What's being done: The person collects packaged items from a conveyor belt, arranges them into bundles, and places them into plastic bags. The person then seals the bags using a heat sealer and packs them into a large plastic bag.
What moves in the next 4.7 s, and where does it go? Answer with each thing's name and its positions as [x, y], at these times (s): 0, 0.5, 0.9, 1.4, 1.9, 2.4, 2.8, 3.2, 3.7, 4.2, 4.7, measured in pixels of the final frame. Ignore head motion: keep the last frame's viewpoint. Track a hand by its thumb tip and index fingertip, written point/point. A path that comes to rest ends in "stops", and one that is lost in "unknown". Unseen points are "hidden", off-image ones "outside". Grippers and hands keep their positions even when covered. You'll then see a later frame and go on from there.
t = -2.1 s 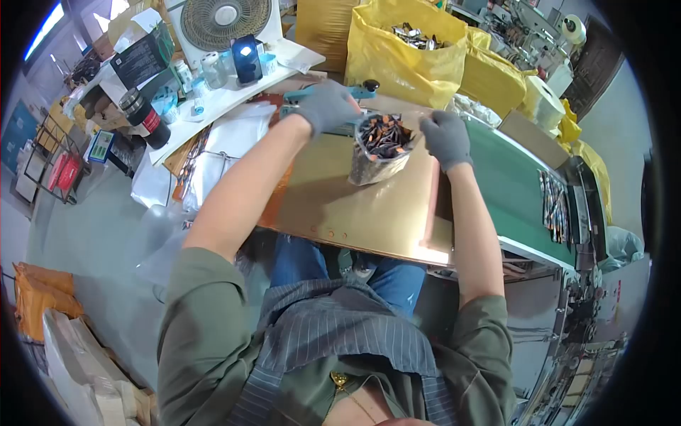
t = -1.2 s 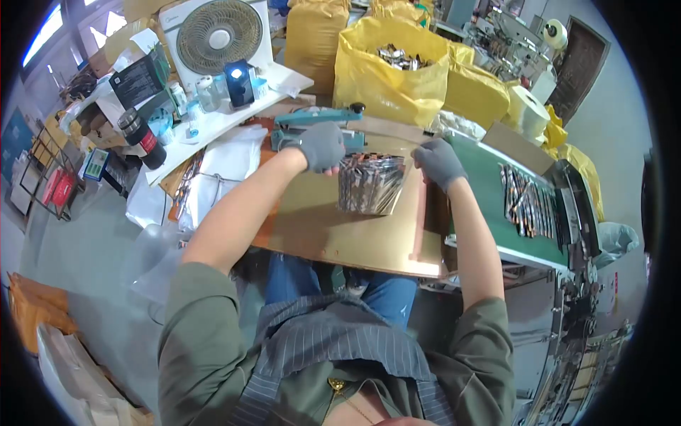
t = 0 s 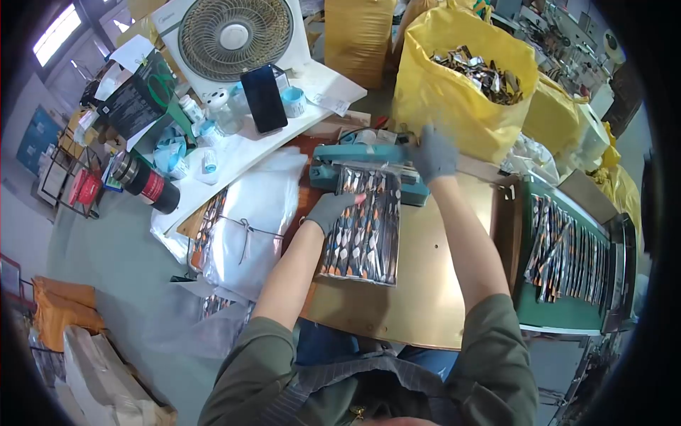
clear bag filled with patterned stick packets: [363, 226] [366, 221] [350, 225] [316, 220] [313, 231] stops
small clear plastic bag: hidden hidden hidden hidden hidden hidden [243, 278] [325, 350] [391, 354] [369, 250] [426, 233]
bundle of patterned stick packets: hidden hidden hidden hidden hidden [486, 237] [486, 237] [486, 237] [486, 237] [486, 237] [471, 242]
left hand: [361, 196]/[360, 199] [364, 201]/[360, 200] [351, 203]/[343, 207] [399, 223]/[388, 227] [389, 235]/[378, 238] [401, 238]/[389, 241] [244, 271]/[242, 267] [325, 344]/[330, 335] [361, 372]/[381, 337] [418, 252]/[407, 237] [477, 227]/[455, 219]
right hand: [410, 138]/[420, 135] [417, 157]/[423, 159] [435, 186]/[447, 176] [448, 185]/[458, 180] [450, 182]/[461, 178] [461, 186]/[474, 179] [399, 319]/[407, 303] [386, 370]/[385, 351] [435, 323]/[444, 297] [568, 256]/[574, 253] [486, 223]/[500, 229]

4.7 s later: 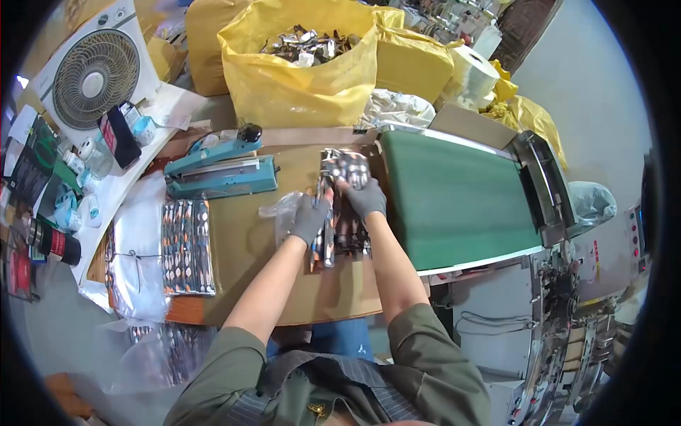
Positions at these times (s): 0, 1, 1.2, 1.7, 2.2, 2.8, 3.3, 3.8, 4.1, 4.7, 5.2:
small clear plastic bag: [281, 213] hidden hidden [329, 322] [325, 354] [355, 277] [303, 298] [272, 278] [240, 315] [220, 292] [233, 224]
bundle of patterned stick packets: [340, 208] [281, 305] [313, 354] [330, 382] [320, 344] [350, 269] [304, 290] [276, 274] [244, 308] [223, 292] [234, 225]
left hand: [329, 191]/[312, 190] [280, 337]/[292, 299] [290, 336]/[317, 309] [290, 352]/[287, 342] [319, 328]/[304, 325] [310, 207]/[304, 209] [253, 267]/[251, 261] [233, 266]/[238, 270] [223, 279]/[227, 278] [211, 285]/[210, 278] [219, 199]/[217, 204]
right hand: [340, 184]/[365, 185] [262, 332]/[284, 271] [301, 329]/[284, 291] [331, 355]/[313, 342] [335, 318]/[343, 309] [399, 263]/[412, 250] [375, 264]/[376, 252] [340, 237]/[346, 232] [253, 292]/[247, 230] [232, 161]/[248, 148] [237, 135]/[248, 132]

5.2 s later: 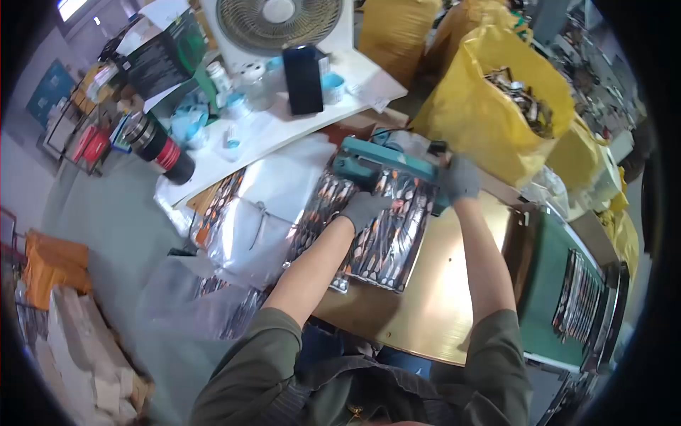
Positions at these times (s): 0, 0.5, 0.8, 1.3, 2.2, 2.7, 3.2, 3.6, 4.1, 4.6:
clear bag filled with patterned stick packets: [321, 213] [331, 213] [343, 214] [340, 278] [191, 322] [214, 351] [219, 334] hidden hidden hidden
small clear plastic bag: [390, 231] [395, 227] [395, 227] [381, 286] [194, 310] [219, 347] [222, 331] hidden hidden hidden
bundle of patterned stick packets: [390, 233] [395, 227] [395, 227] [381, 287] [192, 311] [216, 349] [219, 332] [176, 331] [186, 326] hidden
large translucent plastic bag: [202, 301] [202, 301] [202, 301] [202, 301] [184, 334] [206, 350] [211, 339] [177, 340] [186, 340] [204, 328]
left hand: [394, 204]/[381, 203] [338, 221]/[308, 207] [343, 244]/[309, 223] [345, 330]/[350, 318] [151, 352]/[160, 355] [164, 379]/[169, 378] [165, 370]/[172, 363] [126, 364]/[132, 359] [133, 365]/[140, 362] [154, 354]/[156, 353]
right hand: [446, 155]/[455, 156] [440, 158]/[451, 159] [425, 217]/[428, 202] [397, 330]/[376, 311] [191, 340]/[171, 315] [203, 357]/[194, 348] [219, 343]/[205, 324] [188, 332]/[185, 328] [207, 325]/[204, 321] [218, 315]/[205, 301]

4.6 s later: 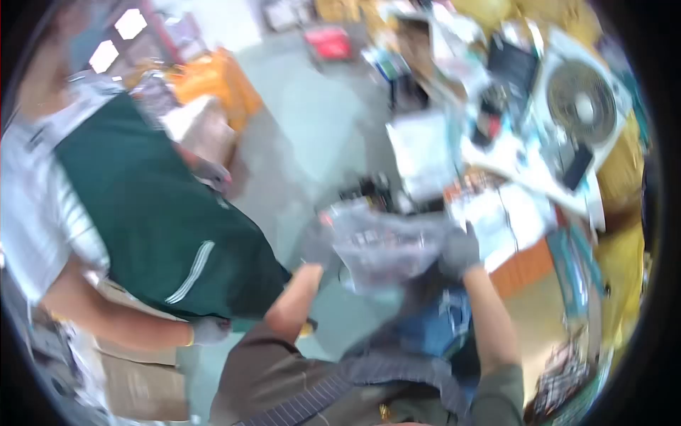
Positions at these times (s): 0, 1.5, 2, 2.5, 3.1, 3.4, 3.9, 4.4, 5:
bundle of patterned stick packets: [559, 383] [562, 373] [545, 355] [569, 342] [502, 382] [500, 373] [502, 391] [485, 372] [575, 359]
small clear plastic bag: hidden hidden hidden hidden [483, 238] [504, 230] [518, 313] [492, 363] [573, 356]
left hand: [322, 221]/[319, 223] [573, 366]/[566, 355] [564, 353]/[558, 346] [548, 364]/[569, 335] [486, 246]/[483, 232] [522, 216]/[514, 228] [550, 266]/[539, 279] [476, 395]/[468, 387] [595, 322]/[593, 315]
right hand: [441, 249]/[438, 231] [568, 374]/[566, 381] [561, 356]/[552, 345] [561, 347]/[584, 328] [549, 352]/[540, 351] [544, 341]/[541, 320] [548, 357]/[551, 331] [473, 395]/[469, 395] [590, 374]/[593, 370]

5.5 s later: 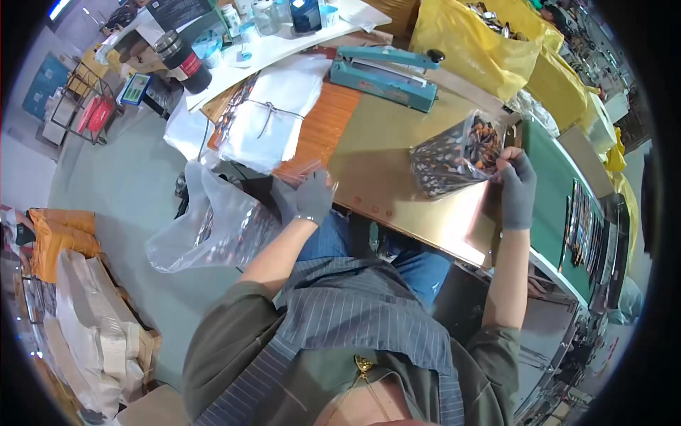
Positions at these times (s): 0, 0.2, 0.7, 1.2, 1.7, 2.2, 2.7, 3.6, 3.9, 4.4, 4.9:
teal heat sealer with lever: [385, 75] [385, 75] [385, 75] [385, 75] [385, 75] [381, 60] [375, 71] [385, 71] stops
bundle of patterned stick packets: [455, 157] [452, 156] [461, 180] [441, 173] [402, 141] [376, 119] [371, 125] [331, 124] stops
small clear plastic bag: [458, 155] [454, 153] [464, 176] [446, 171] [404, 136] [377, 114] [372, 122] [331, 124] stops
small clear plastic bag: [298, 190] [349, 137] [347, 88] [347, 88] [347, 88] [347, 88] [347, 88] [460, 166] [477, 203] [427, 211] [383, 147]
left hand: [337, 184]/[325, 175] [359, 96]/[349, 93] [446, 129]/[435, 127] [430, 120]/[431, 117] [423, 120]/[422, 96] [379, 82]/[373, 83] [376, 89]/[372, 91] [427, 143]/[419, 88] [423, 156]/[427, 161] [436, 184]/[423, 190] [384, 120]/[385, 106]
right hand: [502, 160]/[501, 157] [494, 164]/[496, 158] [525, 142]/[528, 121] [499, 164]/[503, 154] [446, 79]/[446, 92] [417, 36]/[427, 42] [425, 65]/[429, 68] [483, 142]/[465, 125] [520, 182]/[515, 168] [434, 197]/[444, 191] [470, 144]/[505, 129]

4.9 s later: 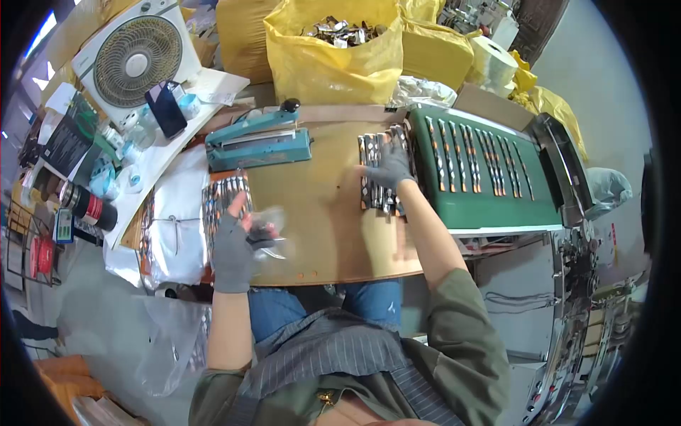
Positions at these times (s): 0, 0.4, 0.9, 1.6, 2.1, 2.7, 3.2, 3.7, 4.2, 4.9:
small clear plastic bag: [266, 232] [279, 186] [286, 191] [279, 197] [266, 196] [242, 230] [303, 294] [323, 200] [314, 217] [272, 203]
bundle of patterned stick packets: [383, 173] [350, 184] [356, 188] [324, 203] [316, 202] [316, 302] [320, 296] [325, 194] [317, 212] [277, 209]
left hand: [249, 215]/[249, 196] [326, 187]/[309, 173] [333, 193]/[314, 173] [324, 187]/[315, 186] [329, 235]/[316, 185] [245, 227]/[257, 213] [320, 339]/[302, 339] [283, 180]/[277, 177] [279, 176]/[282, 178] [272, 186]/[272, 182]
right hand: [359, 172]/[390, 136] [385, 160]/[398, 152] [450, 161]/[463, 149] [323, 183]/[320, 181] [306, 227]/[315, 163] [292, 247]/[275, 236] [345, 309]/[337, 297] [366, 164]/[366, 159] [374, 160]/[380, 144] [289, 98]/[302, 97]

